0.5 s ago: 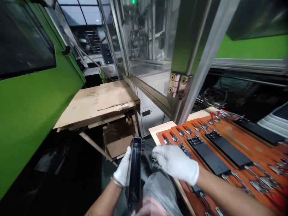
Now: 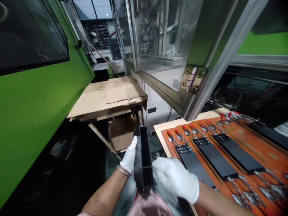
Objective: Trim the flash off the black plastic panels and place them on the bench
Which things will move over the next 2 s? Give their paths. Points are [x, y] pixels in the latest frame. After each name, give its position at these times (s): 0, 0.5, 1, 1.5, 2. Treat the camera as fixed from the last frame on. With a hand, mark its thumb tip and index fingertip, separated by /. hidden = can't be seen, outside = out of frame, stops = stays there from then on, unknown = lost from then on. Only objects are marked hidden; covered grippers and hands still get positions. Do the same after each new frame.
black plastic panel: [144, 163] [148, 162] [149, 162] [140, 154] [132, 146]
thin metal scraper tool: [148, 167] [152, 151] [150, 138] [151, 130] [181, 152]
right hand: [156, 169]/[158, 173] [157, 153]/[161, 161] [155, 142]/[159, 151] [157, 137]/[154, 144] [182, 156]/[177, 159]

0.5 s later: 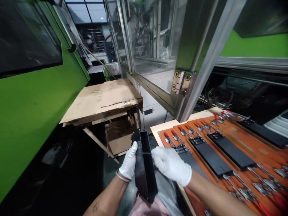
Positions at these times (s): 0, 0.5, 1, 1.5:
black plastic panel: [145, 165] [146, 165] [137, 158] [128, 150]
thin metal scraper tool: [148, 154] [146, 141] [146, 133] [177, 153]
right hand: [153, 156]/[157, 163] [151, 144]/[154, 153] [152, 139]/[150, 146] [178, 157]/[174, 161]

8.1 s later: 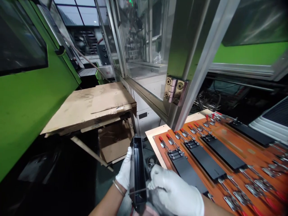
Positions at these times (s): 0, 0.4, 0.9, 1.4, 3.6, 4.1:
black plastic panel: [138, 173] [142, 179] [143, 168] [143, 158] [140, 160] [130, 174]
thin metal scraper tool: [140, 191] [148, 140] [143, 178] [150, 183] [157, 171] [160, 199]
left hand: [132, 149]/[138, 155] [137, 152]/[147, 158] unknown
right hand: [159, 188]/[152, 194] [155, 141]/[152, 144] [159, 176]/[156, 182] [165, 182]/[161, 189] [169, 173]/[164, 177] outside

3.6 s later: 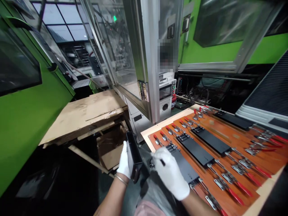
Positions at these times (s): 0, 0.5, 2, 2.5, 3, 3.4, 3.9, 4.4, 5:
black plastic panel: [134, 156] [124, 167] [132, 158] [139, 150] [139, 154] [135, 157] [134, 156] [137, 154] [139, 157]
thin metal scraper tool: [145, 160] [146, 180] [137, 151] [138, 161] [139, 150] [134, 147] [134, 148] [131, 153] [141, 146]
left hand: [129, 142]/[135, 146] [107, 157]/[118, 154] [126, 145]/[132, 150] [130, 144]/[134, 150] [137, 147]/[136, 143] [133, 150]/[132, 146] [134, 150]/[133, 149] [134, 149]/[134, 148] [136, 150]/[139, 149]
right hand: [156, 160]/[150, 164] [162, 193]/[153, 195] [143, 155]/[141, 153] [147, 158]/[145, 162] [145, 155]/[141, 161] [140, 153]/[136, 158] [138, 155]/[134, 161] [140, 156]/[137, 161] [147, 153]/[142, 157]

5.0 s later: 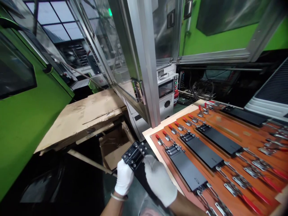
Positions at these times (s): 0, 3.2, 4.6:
black plastic panel: [140, 163] hidden [141, 155]
thin metal scraper tool: [141, 152] [131, 170] [136, 177]
right hand: [148, 159]/[143, 163] [142, 172]/[138, 177] [143, 175]/[138, 182]

